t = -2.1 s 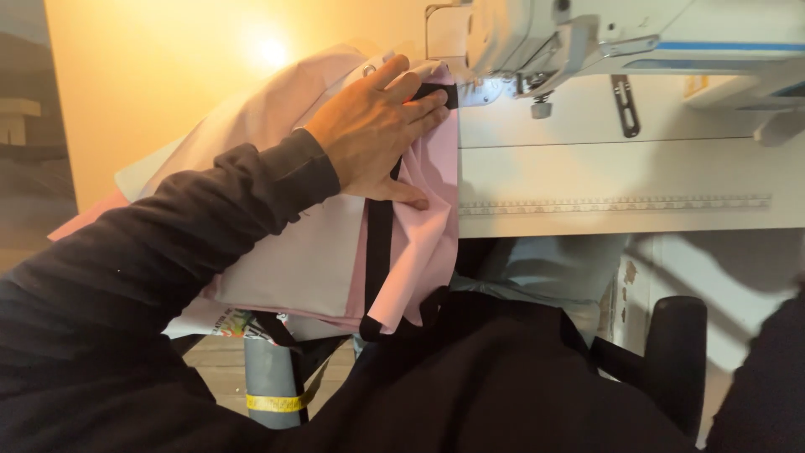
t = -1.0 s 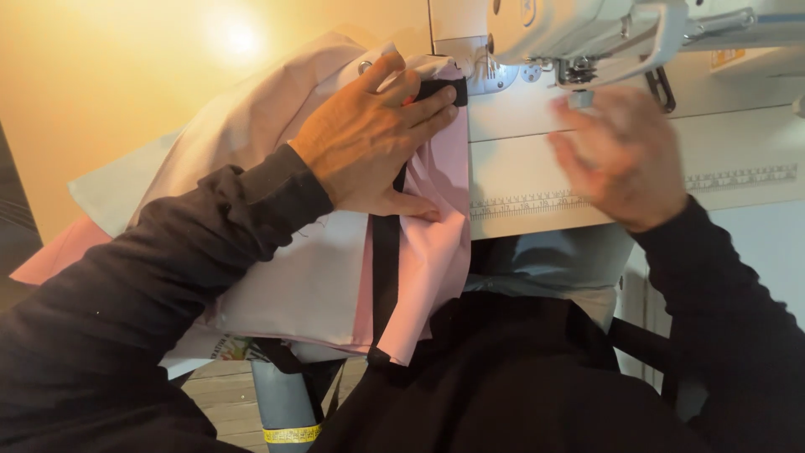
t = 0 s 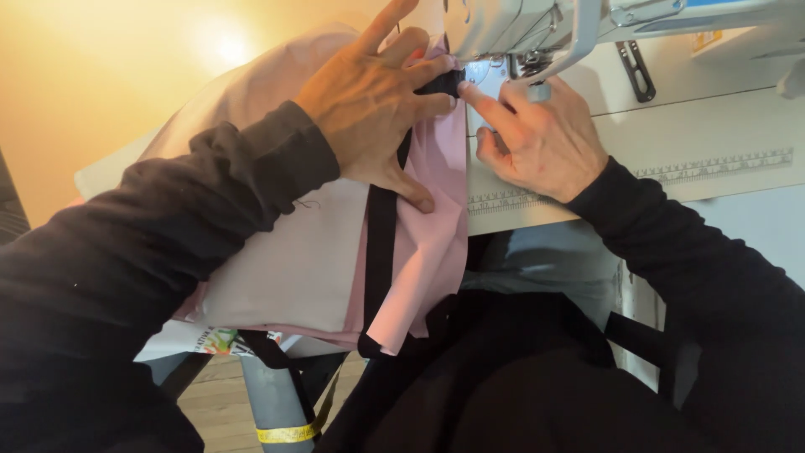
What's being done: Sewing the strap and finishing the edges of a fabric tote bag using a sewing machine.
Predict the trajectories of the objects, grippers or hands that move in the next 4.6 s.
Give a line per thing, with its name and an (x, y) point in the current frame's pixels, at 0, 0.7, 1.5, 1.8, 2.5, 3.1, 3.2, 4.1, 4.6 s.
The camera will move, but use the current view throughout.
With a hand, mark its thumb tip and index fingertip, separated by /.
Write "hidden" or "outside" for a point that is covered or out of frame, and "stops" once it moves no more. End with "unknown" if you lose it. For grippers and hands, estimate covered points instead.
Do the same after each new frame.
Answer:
pink and pale blue tote bag with black strap: (324, 211) (322, 204) (327, 204) (321, 206) (321, 207) (320, 210) (321, 210) (328, 195) (327, 198)
left hand: (423, 208)/(443, 101) (421, 199)/(437, 105) (441, 186)/(432, 102) (429, 188)/(434, 98) (427, 190)/(433, 104) (429, 195)/(433, 105) (429, 194)/(434, 104) (426, 173)/(438, 84) (425, 178)/(441, 96)
right hand: (492, 130)/(470, 85) (499, 131)/(470, 84) (529, 133)/(517, 92) (725, 165)/(739, 136) (710, 165)/(766, 114) (710, 158)/(746, 110) (711, 161)/(752, 111) (718, 171)/(748, 133) (721, 161)/(743, 131)

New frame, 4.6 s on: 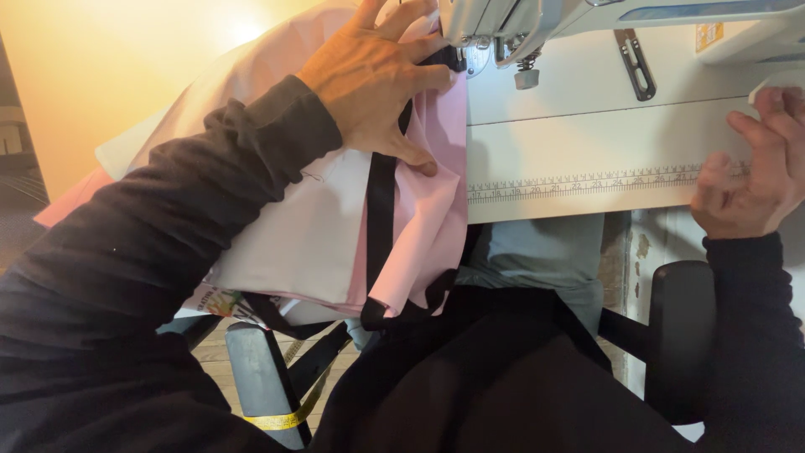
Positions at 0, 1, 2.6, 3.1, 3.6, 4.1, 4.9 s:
pink and pale blue tote bag with black strap: (324, 182) (325, 177) (317, 185) (318, 201) (311, 212) (306, 205) (303, 184)
black thread snips: (635, 64) (635, 64) (635, 64) (635, 64) (635, 64) (670, 28) (530, 62)
left hand: (422, 164)/(439, 81) (420, 160)/(437, 79) (414, 168)/(436, 86) (416, 184)/(432, 99) (405, 188)/(425, 106) (401, 183)/(390, 92) (397, 148)/(372, 69)
right hand: (716, 150)/(737, 120) (725, 158)/(731, 151) (708, 158)/(741, 151) unknown

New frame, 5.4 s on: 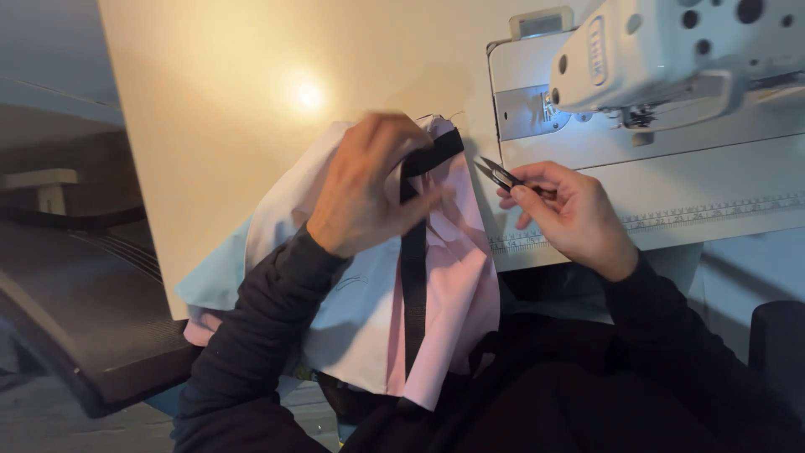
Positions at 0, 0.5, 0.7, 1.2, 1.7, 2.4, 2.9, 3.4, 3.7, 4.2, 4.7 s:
pink and pale blue tote bag with black strap: (377, 264) (403, 267) (398, 255) (388, 251) (397, 246) stops
black thread snips: (509, 180) (512, 165) (525, 170) (541, 166) (491, 152) (515, 151) (502, 160) (494, 166) (486, 168) stops
left hand: (446, 194)/(429, 141) (438, 168)/(431, 157) (426, 165)/(415, 165) (425, 173)/(417, 163) (444, 178)/(421, 156) (448, 181)/(423, 158) (450, 182)/(423, 159) (449, 183)/(422, 161) stops
right hand: (515, 192)/(509, 169) (462, 172)/(460, 148) (478, 175)/(477, 167) (483, 169)/(486, 159) (504, 153)/(493, 156) (525, 160)/(510, 155) (503, 164)/(500, 167) (498, 168)/(500, 168) stops

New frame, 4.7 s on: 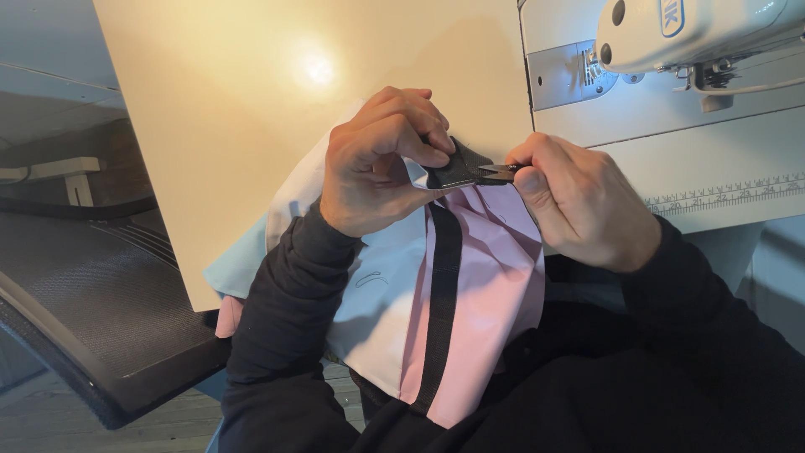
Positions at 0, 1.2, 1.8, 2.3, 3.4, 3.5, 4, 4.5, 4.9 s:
pink and pale blue tote bag with black strap: (402, 267) (398, 267) (383, 279) (381, 272) stops
black thread snips: (503, 171) (534, 146) (530, 155) (515, 135) (488, 138) (508, 118) (519, 134) (487, 144) (487, 143)
left hand: (462, 192)/(429, 167) (455, 169)/(455, 144) (447, 161)/(440, 154) (438, 137)/(419, 160) (444, 143)/(425, 158) (443, 143)/(425, 158) (442, 144)/(419, 161) (442, 137)/(422, 159) (447, 142)/(427, 161)
right hand: (514, 171)/(520, 169) (545, 154)/(538, 140) (487, 171)/(487, 158) (521, 141)/(519, 147) (497, 146)/(511, 149) (513, 131)/(523, 143) (480, 141)/(479, 133) (489, 153)/(494, 148) (486, 154)/(496, 152)

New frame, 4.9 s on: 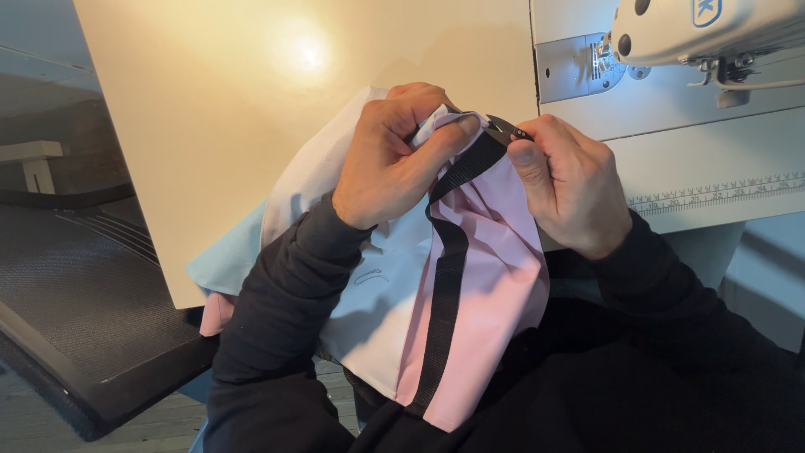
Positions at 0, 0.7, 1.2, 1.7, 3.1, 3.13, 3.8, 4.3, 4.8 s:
black thread snips: (509, 132) (515, 135) (516, 134) (547, 140) (503, 169) (503, 169) (585, 126) (501, 166) (534, 138)
left hand: (471, 129)/(447, 148) (474, 128)/(447, 147) (475, 128)/(451, 147) (483, 138)/(473, 140) (464, 170)/(439, 161) (464, 170)/(439, 161) (462, 167)/(437, 162) (464, 171)/(439, 162) (464, 174)/(439, 166)
right hand: (510, 144)/(517, 142) (506, 146)/(525, 145) (509, 147)/(525, 143) (506, 153)/(512, 132) (521, 168)/(521, 178) (521, 168)/(520, 177) (581, 136)/(569, 164) (517, 170)/(519, 175) (544, 140)/(544, 160)

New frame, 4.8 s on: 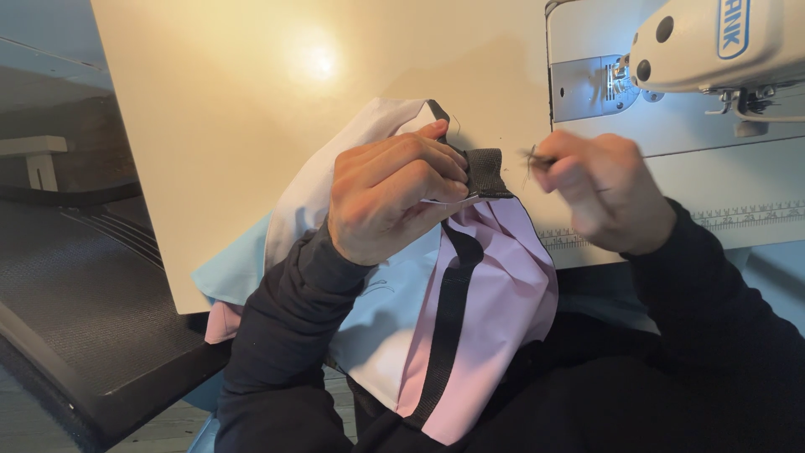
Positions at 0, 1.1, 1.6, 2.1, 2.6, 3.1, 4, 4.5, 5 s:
black thread snips: (541, 161) (525, 185) (535, 169) (522, 168) (510, 199) (555, 180) (571, 175) (556, 180) (539, 197)
left hand: (473, 196)/(449, 189) (476, 195)/(452, 185) (482, 188)/(454, 177) (478, 192)/(455, 186) (478, 196)/(458, 192) (485, 210)/(494, 188) (478, 156)/(465, 155) (487, 206)/(482, 181) (488, 209)/(484, 184)
right hand: (552, 166)/(549, 181) (528, 197)/(544, 190) (547, 175)/(566, 182) (538, 170)/(549, 191) (528, 196)/(542, 202) (516, 222)/(527, 190) (521, 190)/(520, 188) (571, 188)/(555, 198) (549, 206)/(547, 207)

